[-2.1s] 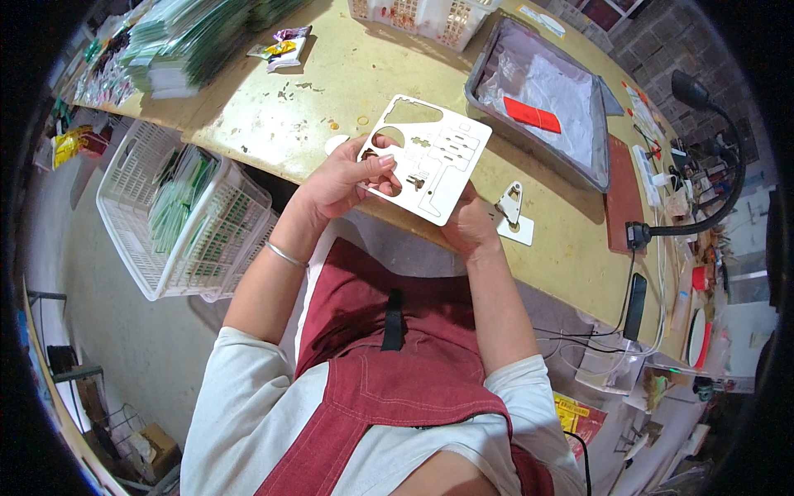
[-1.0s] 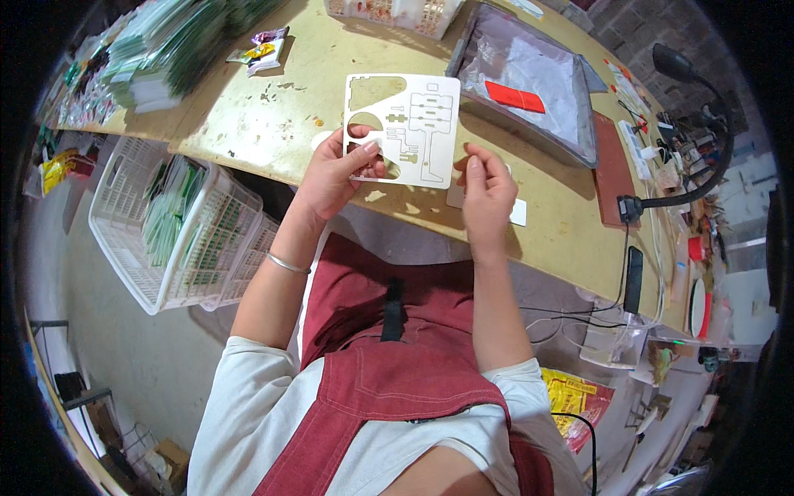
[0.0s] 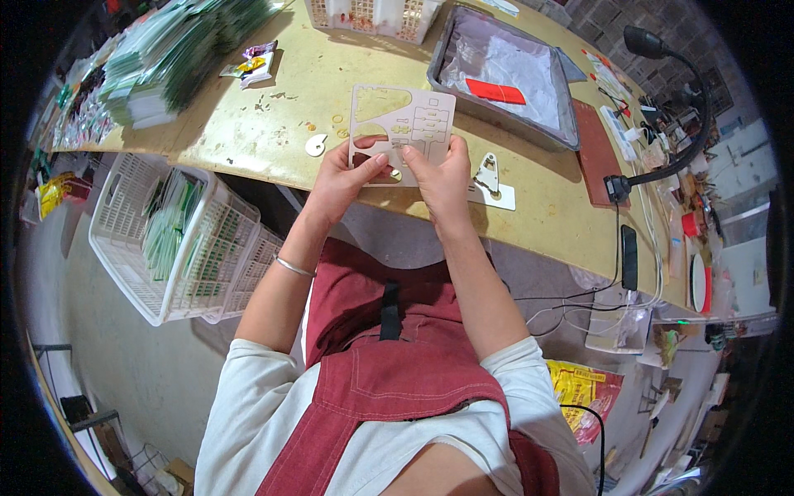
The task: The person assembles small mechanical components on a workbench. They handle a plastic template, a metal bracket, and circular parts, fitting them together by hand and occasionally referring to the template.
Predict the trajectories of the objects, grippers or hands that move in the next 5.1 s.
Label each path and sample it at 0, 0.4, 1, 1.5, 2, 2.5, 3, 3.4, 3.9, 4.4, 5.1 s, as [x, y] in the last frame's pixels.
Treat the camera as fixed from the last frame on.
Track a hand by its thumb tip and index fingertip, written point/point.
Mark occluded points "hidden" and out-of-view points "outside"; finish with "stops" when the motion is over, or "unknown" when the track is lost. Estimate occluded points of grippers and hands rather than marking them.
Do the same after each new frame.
white laser-cut template sheet: [401, 136] [398, 136] [398, 136] [395, 135] [396, 135] [394, 136] [387, 132] [384, 136] [397, 136] [407, 135] [412, 142]
left hand: [383, 156]/[385, 142] [381, 159]/[385, 141] [380, 160]/[384, 140] [379, 156]/[382, 137] [379, 157]/[383, 139] [380, 157]/[383, 141] [378, 149]/[376, 138] [362, 143]/[362, 137] [380, 148]/[375, 140] [395, 151]/[367, 126] [399, 157]/[377, 133]
right hand: [406, 148]/[429, 138] [402, 147]/[425, 135] [397, 147]/[425, 133] [395, 149]/[426, 135] [397, 147]/[424, 131] [399, 145]/[425, 129] [395, 146]/[418, 127] [418, 149]/[402, 135] [424, 137]/[417, 124] [419, 149]/[419, 134] [421, 162]/[422, 144]

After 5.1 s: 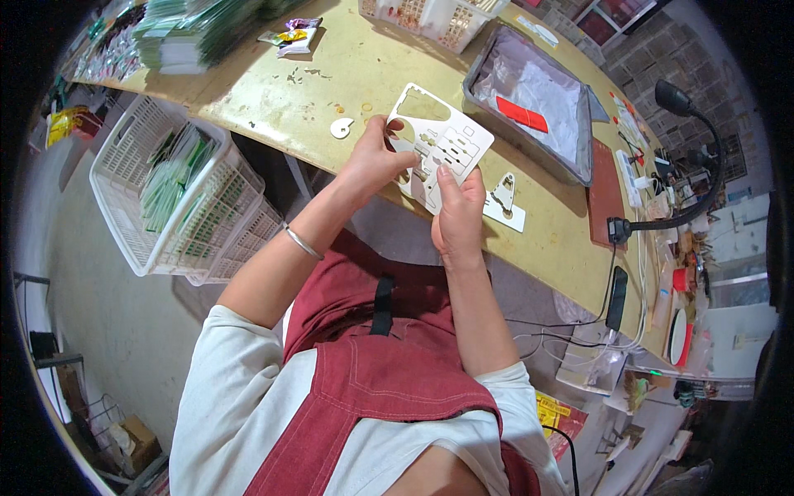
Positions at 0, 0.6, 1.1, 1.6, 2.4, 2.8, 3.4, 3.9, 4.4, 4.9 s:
white laser-cut template sheet: [435, 145] [437, 145] [438, 145] [432, 139] [316, 94] stops
white notched cam disc: [341, 128] [341, 128] [341, 128] [341, 128] [341, 128] [358, 135] [387, 149] [413, 162] [445, 191] [466, 188]
thin forked shaft piece: hidden hidden hidden hidden [416, 169] [422, 194] [526, 203] [513, 209] [526, 212] [521, 200]
left hand: [421, 156]/[402, 129] [420, 162]/[401, 127] [421, 164]/[401, 127] [396, 129]/[397, 122] [296, 100]/[291, 85] [342, 134]/[328, 124] [390, 144]/[395, 134] [405, 158]/[413, 145] [440, 187]/[446, 176] [454, 184]/[451, 174]
right hand: [442, 166]/[446, 148] [443, 168]/[446, 149] [448, 164]/[447, 145] [465, 160]/[446, 148] [417, 184]/[423, 179] [425, 200]/[432, 197] [522, 208]/[524, 211] [511, 216]/[512, 217] [525, 217]/[523, 218] [523, 211]/[522, 205]

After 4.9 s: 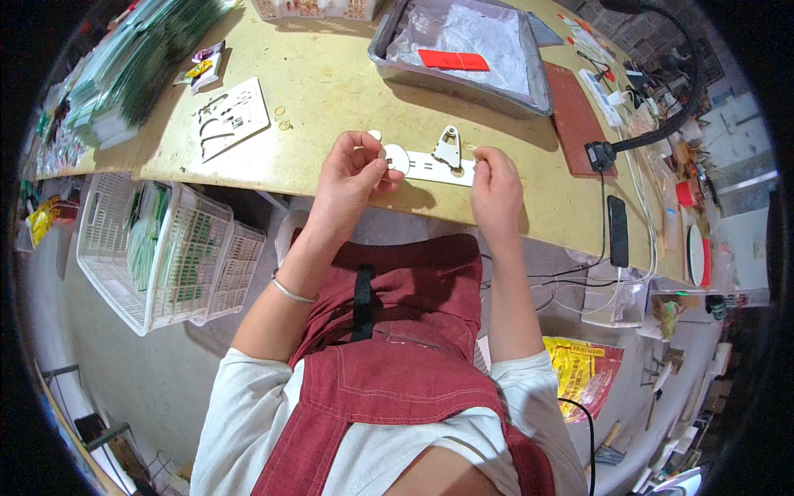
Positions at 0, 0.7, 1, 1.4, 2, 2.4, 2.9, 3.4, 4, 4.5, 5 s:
white notched cam disc: [395, 160] [388, 156] [383, 147] [377, 166] [366, 180] [370, 184] [376, 189] [403, 191] [436, 186] [432, 185] [429, 183]
thin forked shaft piece: [475, 153] [467, 145] [463, 142] [393, 172] [381, 188] [383, 193] [393, 198] [394, 193] [424, 196] [428, 191] [420, 190]
small U-shaped clip: [337, 156] [337, 156] [337, 156] [337, 156] [337, 156] [337, 156] [337, 156] [337, 156] [337, 156] [337, 157] [360, 169]
left hand: [386, 159]/[380, 149] [380, 157]/[378, 152] [377, 154]/[377, 143] [369, 165]/[382, 148] [356, 187]/[380, 160] [363, 179]/[391, 162] [365, 185]/[392, 167] [388, 184]/[403, 171] [410, 180]/[414, 168] [332, 161]/[330, 152] [323, 138]/[320, 137]
right hand: [480, 164]/[478, 157] [437, 151]/[458, 137] [448, 150]/[463, 137] [405, 192]/[403, 183] [393, 217]/[386, 201] [392, 227]/[387, 205] [406, 211]/[401, 186] [410, 204]/[410, 192] [435, 201]/[427, 184] [434, 198]/[428, 186] [426, 198]/[427, 190]

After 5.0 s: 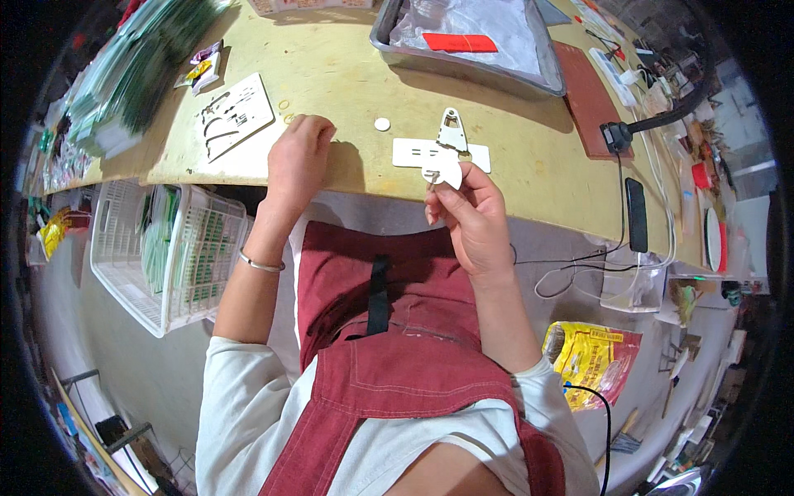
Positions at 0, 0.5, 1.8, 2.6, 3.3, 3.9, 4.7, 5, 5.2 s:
white notched cam disc: [442, 171] [441, 177] [432, 190] [433, 192] [433, 196] stops
thin forked shaft piece: [433, 179] [426, 178] [418, 186] [418, 188] [420, 192] [422, 193] stops
small U-shaped clip: [369, 159] [404, 176] [407, 188] [405, 189] [408, 193] [411, 195] [417, 193] stops
left hand: [330, 129]/[327, 128] [386, 169]/[389, 166] [398, 173]/[398, 177] [397, 175]/[396, 180] [401, 178]/[399, 183] [400, 183]/[401, 185] [408, 196]/[413, 180] [408, 201]/[409, 187] [410, 202]/[409, 188]
right hand: [439, 186]/[440, 178] [434, 190]/[436, 178] [430, 195]/[433, 190] [431, 195]/[436, 190] [432, 198]/[438, 192] [429, 201]/[435, 192] stops

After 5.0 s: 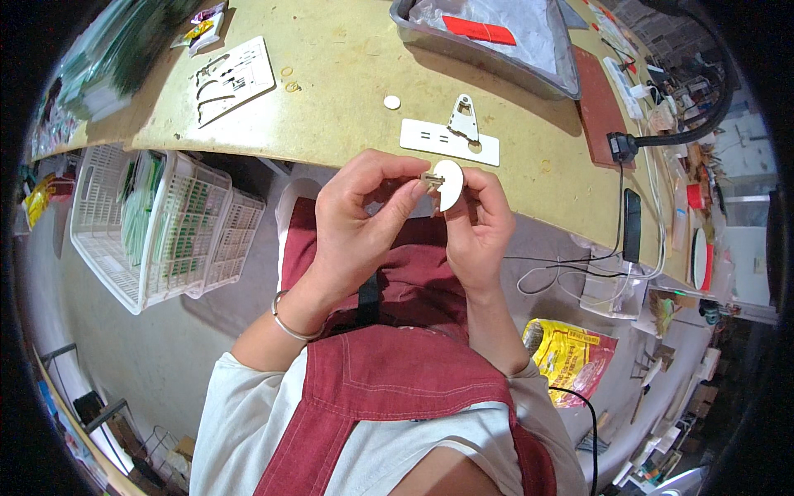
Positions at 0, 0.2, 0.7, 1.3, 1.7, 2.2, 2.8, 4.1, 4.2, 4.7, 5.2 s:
white notched cam disc: [448, 185] [448, 186] [446, 191] [437, 188] [436, 188] [428, 182] [415, 182] [441, 184] [438, 184] [426, 181] [405, 153]
small U-shaped clip: [431, 182] [431, 184] [430, 188] [423, 187] [424, 184] [421, 180] hidden [427, 186] [424, 183] [416, 179] [411, 159]
left hand: [417, 186]/[419, 171] [419, 188]/[419, 172] [421, 193]/[421, 173] [417, 195]/[419, 177] [420, 191]/[427, 173] [414, 183]/[422, 168] [400, 183]/[414, 169] [423, 192]/[426, 172] [424, 193]/[425, 174] [412, 186]/[414, 170] [394, 161]/[398, 148]
right hand: [440, 191]/[443, 178] [440, 193]/[444, 179] [435, 197]/[441, 180] [439, 201]/[444, 180] [435, 202]/[438, 182] [434, 197]/[436, 178] [427, 195]/[434, 183] [429, 197]/[427, 178] [429, 196]/[429, 176] [429, 193]/[428, 176] [438, 178]/[434, 162]

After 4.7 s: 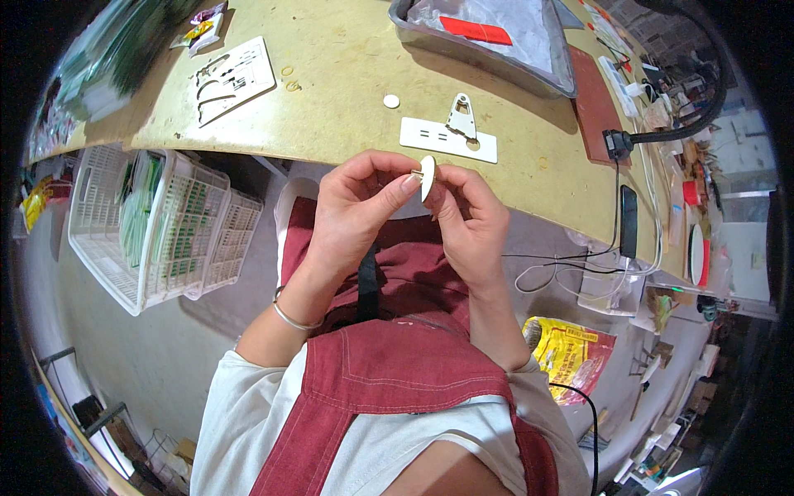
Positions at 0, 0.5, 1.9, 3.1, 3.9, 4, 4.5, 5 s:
white notched cam disc: [427, 177] [406, 150] [352, 93] [342, 104] stops
thin forked shaft piece: [418, 174] [433, 165] [499, 112] [494, 121] [469, 136] [467, 137] [456, 139] [457, 140]
small U-shaped clip: [417, 175] [411, 156] hidden [340, 104] stops
white triangular bracket: [462, 117] [462, 117] [462, 117] [454, 108] [457, 138] [456, 139] [449, 143] [451, 151]
left hand: [412, 182]/[414, 167] [394, 158]/[398, 146] [341, 98]/[339, 95] [453, 107]/[455, 94] [452, 146]/[459, 117] [451, 148]/[459, 119] [436, 150]/[439, 114] [345, 116]/[333, 92]
right hand: [429, 189]/[428, 173] [438, 174]/[433, 159] [500, 120]/[499, 111] [495, 123]/[494, 112] [478, 147]/[478, 142] [478, 145]/[477, 141] [461, 145]/[459, 140] [464, 146]/[460, 142]

